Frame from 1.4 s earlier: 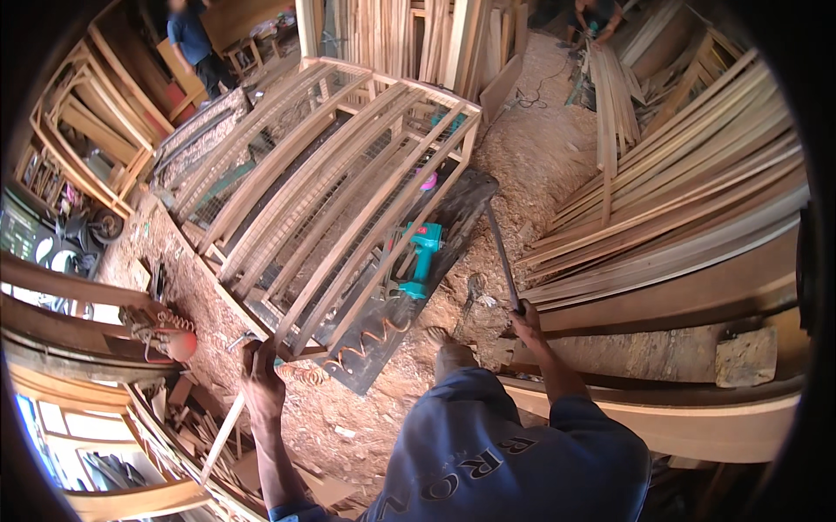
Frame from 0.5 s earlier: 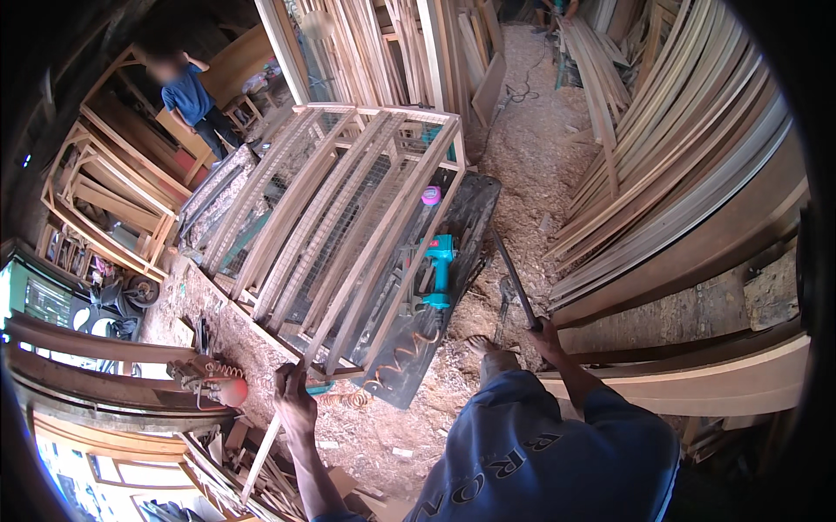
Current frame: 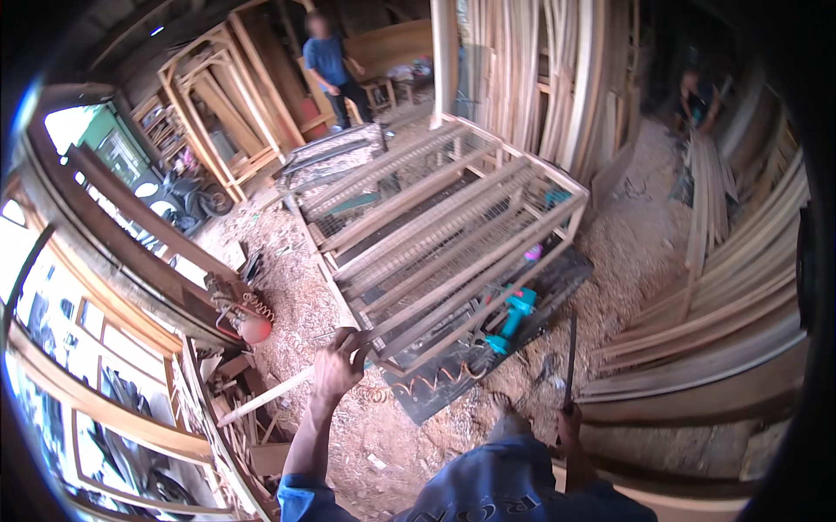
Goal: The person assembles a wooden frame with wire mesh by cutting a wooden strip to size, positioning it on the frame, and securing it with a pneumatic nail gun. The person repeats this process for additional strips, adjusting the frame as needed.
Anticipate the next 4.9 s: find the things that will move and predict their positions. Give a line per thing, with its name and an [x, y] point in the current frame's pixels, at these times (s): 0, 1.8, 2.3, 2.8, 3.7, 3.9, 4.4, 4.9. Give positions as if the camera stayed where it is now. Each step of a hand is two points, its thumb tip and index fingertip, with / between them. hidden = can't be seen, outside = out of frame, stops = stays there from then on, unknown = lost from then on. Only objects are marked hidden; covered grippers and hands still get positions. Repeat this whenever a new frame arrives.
hand saw with dark blade: [571, 365] [559, 385] [554, 390] stops
long thin wooden strip: [411, 311] [430, 297] [368, 334] [396, 307] [414, 309] [416, 308] [405, 300] [415, 301]
left hand: [366, 345]/[368, 336] [369, 331]/[372, 320] [356, 350]/[359, 333] [356, 334]/[359, 324] [370, 332]/[371, 323] [369, 336]/[372, 325] [356, 331]/[359, 323] [367, 331]/[370, 321]
right hand: [557, 410]/[561, 408] [541, 423]/[547, 424] [536, 421]/[542, 421] stops

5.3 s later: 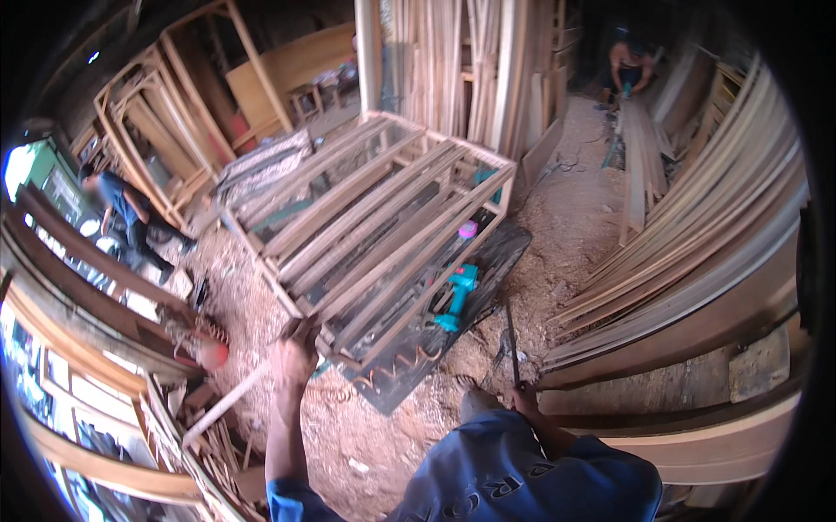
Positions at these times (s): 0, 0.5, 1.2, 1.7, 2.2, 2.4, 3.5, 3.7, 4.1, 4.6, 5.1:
hand saw with dark blade: [512, 346] [485, 282] [350, 353] [336, 363] [334, 365] [334, 368] [415, 359] [431, 345] [311, 444] [219, 480] [217, 508]
long thin wooden strip: [353, 292] [339, 330] [341, 336] [335, 340] [335, 341] [337, 342] [315, 358] [291, 380] [203, 490] outside outside
left hand: [314, 329]/[318, 316] [317, 354]/[315, 350] [313, 361]/[321, 354] [315, 362]/[321, 358] [314, 358]/[317, 358] [314, 360]/[316, 358] [301, 370]/[302, 370] [272, 413]/[275, 415] outside outside outside
right hand: [507, 385]/[512, 388] [482, 359]/[477, 331] [399, 403]/[395, 385] [383, 411]/[378, 380] [377, 417]/[375, 387] [378, 419]/[374, 389] [452, 455]/[445, 439] [439, 455]/[436, 439] [366, 510]/[366, 506] [274, 517]/[276, 509] [245, 511]/[246, 502]

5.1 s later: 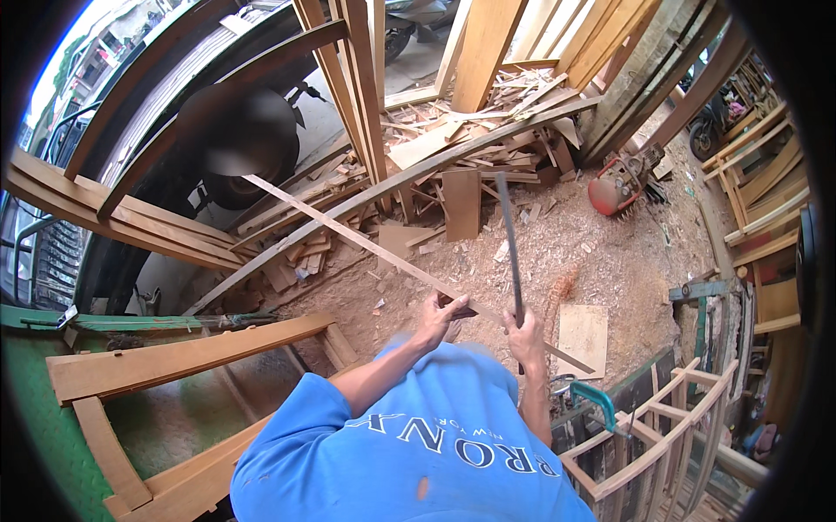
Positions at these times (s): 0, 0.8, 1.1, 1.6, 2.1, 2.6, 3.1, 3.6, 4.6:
hand saw with dark blade: [512, 254] [453, 119] [471, 109] [473, 118] [450, 131] [450, 136] [447, 139] [443, 142] [434, 138]
long thin wooden strip: [425, 278] [429, 191] [413, 168] [435, 135] [414, 148] [426, 152] stops
left hand: [465, 295]/[460, 296] [418, 202]/[429, 187] [413, 170]/[415, 162] [436, 139]/[431, 137] [416, 151]/[413, 147] [431, 151]/[431, 146] [432, 143]/[429, 148] stops
right hand: [504, 312]/[512, 313] [476, 158]/[487, 155] [469, 136]/[477, 146] [499, 136]/[500, 137] [475, 140]/[470, 133] [472, 146]/[468, 140] [465, 151]/[462, 144] [458, 151]/[458, 147] [449, 148]/[447, 144]

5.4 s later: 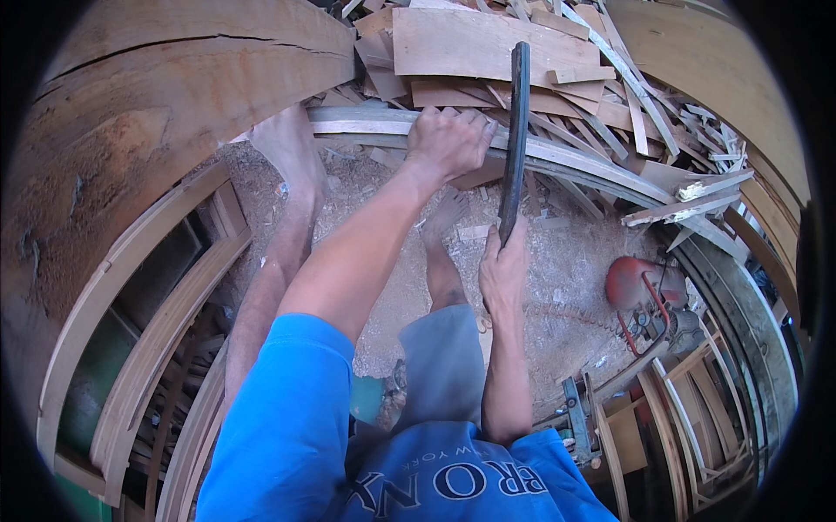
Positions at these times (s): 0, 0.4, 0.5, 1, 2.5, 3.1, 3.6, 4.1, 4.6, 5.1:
hand saw with dark blade: [516, 150] [508, 185] [515, 166] [505, 194] [524, 275] [515, 147] [507, 178] [593, 199] [644, 285] hidden
long thin wooden strip: [444, 130] [444, 138] [441, 133] [432, 135] [460, 132] [456, 131] [459, 133] [486, 136] [583, 159] outside
left hand: [490, 125]/[475, 126] [487, 143]/[475, 130] [489, 144]/[481, 124] [479, 146]/[476, 130] [490, 142]/[481, 129] [483, 142]/[485, 129] [484, 142]/[482, 129] [497, 151]/[500, 130] [557, 162]/[568, 144] outside
right hand: [497, 234]/[507, 216] [483, 264]/[493, 250] [496, 254]/[503, 241] [479, 270]/[486, 263] [485, 337]/[489, 332] [497, 225]/[504, 219] [487, 263]/[491, 258] [542, 279]/[546, 276] [572, 358]/[575, 361] outside

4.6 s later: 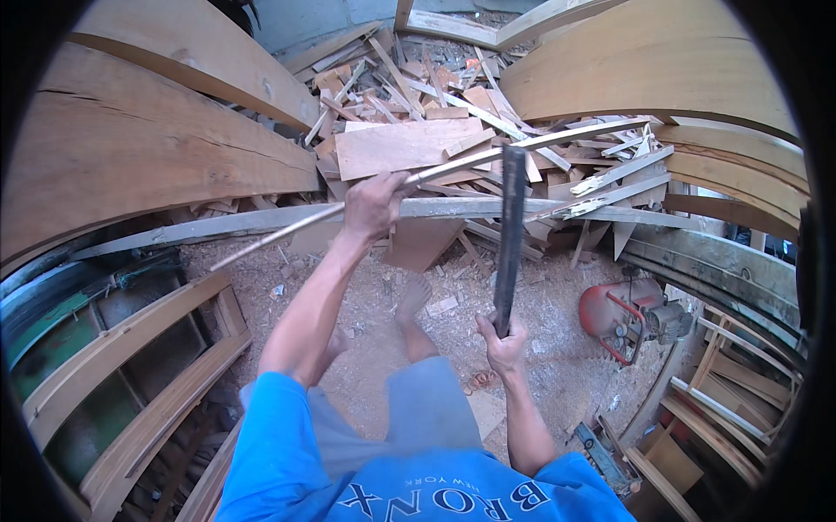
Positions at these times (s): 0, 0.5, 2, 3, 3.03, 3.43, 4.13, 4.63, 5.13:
hand saw with dark blade: [511, 241] [692, 424] [547, 509] outside outside outside outside outside outside
long thin wooden strip: [418, 179] [488, 464] outside outside outside outside outside outside outside
shorter thin wooden strip: hidden hidden [521, 487] outside outside outside outside stops
left hand: [403, 186]/[405, 174] [469, 467]/[475, 440] outside outside outside outside outside outside outside
right hand: [478, 316]/[485, 321] [633, 434]/[630, 417] [503, 520]/[504, 512] outside outside outside outside outside outside

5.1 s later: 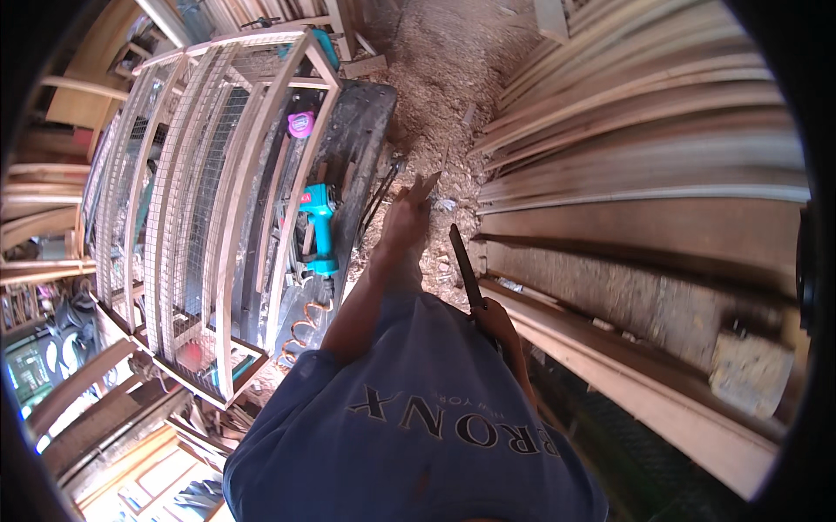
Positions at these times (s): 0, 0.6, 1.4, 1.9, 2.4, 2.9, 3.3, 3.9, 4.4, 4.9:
hand saw with dark blade: [466, 270] [460, 153] [451, 70] [452, 45] [403, 45] [418, 52] [408, 49] [408, 52] [392, 51] [414, 54]
long thin wooden strip: [425, 187] [400, 137] [380, 143] [364, 153] [365, 141] [371, 142] [365, 143] stops
left hand: [426, 200]/[433, 172] [456, 39]/[452, 13] [428, 51]/[423, 41] [392, 86]/[386, 70] [395, 69]/[385, 67] [394, 69]/[396, 72] [397, 75]/[394, 79] [395, 75]/[397, 71] stops
right hand: [474, 309]/[475, 311] [471, 184]/[477, 187] [467, 79]/[470, 82] [469, 52]/[473, 57] [442, 46]/[433, 39] [452, 50]/[445, 46] [436, 50]/[431, 46] [441, 54]/[432, 44] [439, 52]/[435, 50] [447, 59]/[446, 57]

